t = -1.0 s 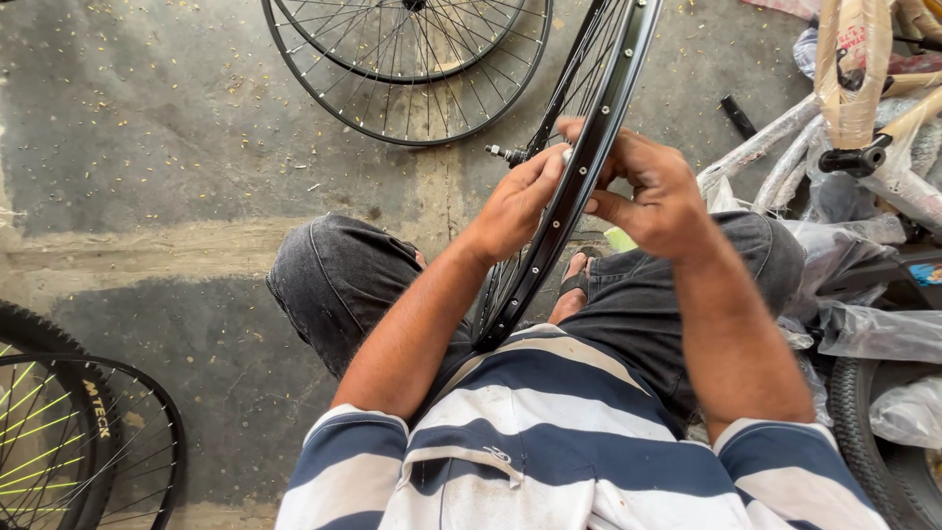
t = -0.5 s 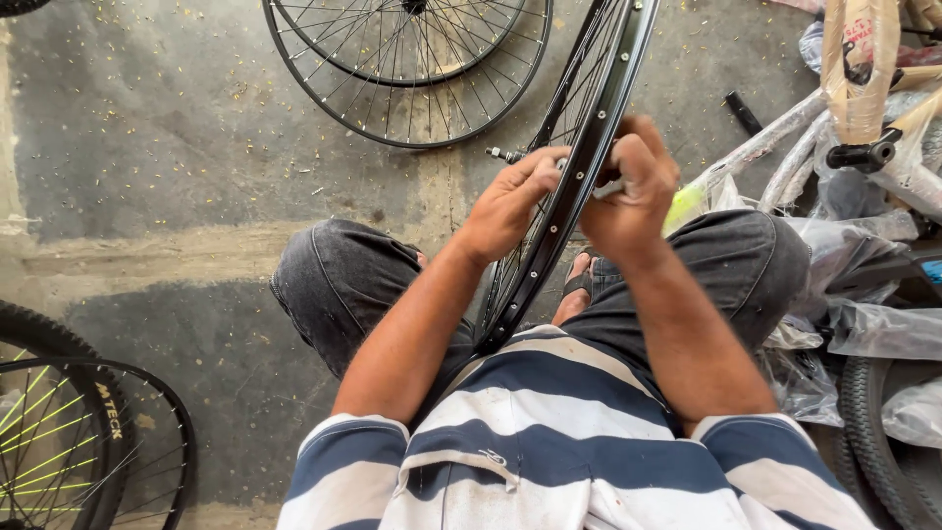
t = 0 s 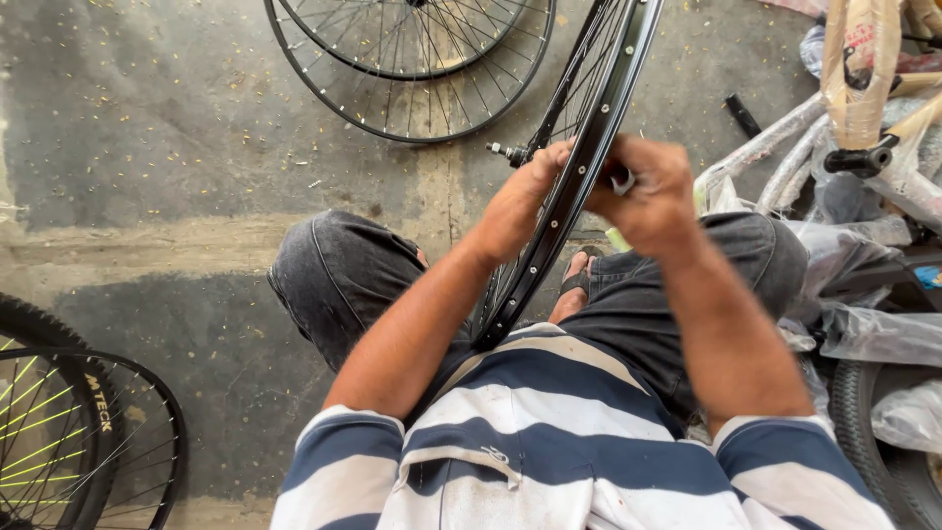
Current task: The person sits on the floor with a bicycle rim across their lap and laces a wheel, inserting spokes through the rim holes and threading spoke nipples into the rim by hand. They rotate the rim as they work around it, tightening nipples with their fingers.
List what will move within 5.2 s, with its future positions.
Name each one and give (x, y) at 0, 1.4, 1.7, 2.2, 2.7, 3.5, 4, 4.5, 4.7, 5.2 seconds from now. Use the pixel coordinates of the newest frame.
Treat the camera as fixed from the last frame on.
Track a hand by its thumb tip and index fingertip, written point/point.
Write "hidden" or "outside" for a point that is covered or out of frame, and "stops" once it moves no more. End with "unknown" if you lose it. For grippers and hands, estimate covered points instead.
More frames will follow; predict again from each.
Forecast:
small metal spoke wrench: (623, 181) (590, 161) (593, 162) (599, 165) (606, 168) (625, 180) (618, 173) (620, 176) (613, 181) (623, 176)
left hand: (544, 154)/(595, 153) (568, 225)/(574, 112) (564, 229)/(542, 107) (579, 244)/(550, 119) (574, 216)/(547, 119) (555, 172)/(589, 172) (554, 163)/(581, 147) (553, 160)/(590, 164) (551, 173)/(585, 171) (556, 155)/(581, 147)
right hand: (570, 184)/(583, 153) (586, 158)/(589, 139) (593, 141)/(561, 134) (592, 206)/(551, 144) (561, 165)/(586, 132) (564, 149)/(605, 152) (557, 156)/(612, 158) (553, 172)/(587, 151) (549, 159)/(599, 166) (559, 146)/(613, 160)

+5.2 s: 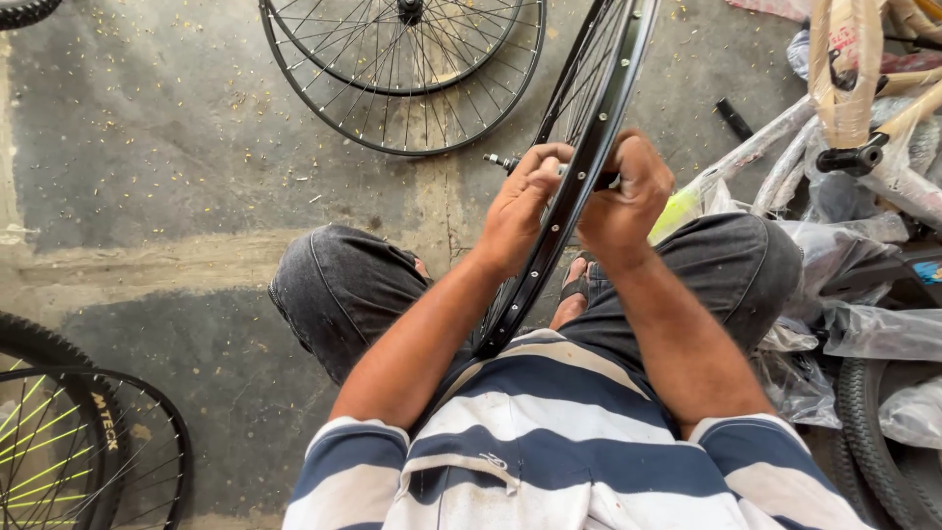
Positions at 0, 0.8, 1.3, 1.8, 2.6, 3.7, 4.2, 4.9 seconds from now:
black spoked bicycle wheel: (577, 168) (566, 167) (553, 167) (558, 170) (571, 214) (580, 165) stops
small metal spoke wrench: (615, 183) (590, 193) (602, 159) hidden hidden (616, 176) hidden hidden
left hand: (549, 164)/(574, 155) (525, 156)/(569, 153) (539, 275)/(534, 183) (549, 246)/(535, 128) unknown
right hand: (551, 155)/(604, 167) (558, 183)/(584, 147) (583, 180)/(617, 131) (588, 154)/(567, 122) (606, 180)/(614, 175) (550, 152)/(602, 154) (587, 191)/(575, 129) (583, 188)/(577, 136)

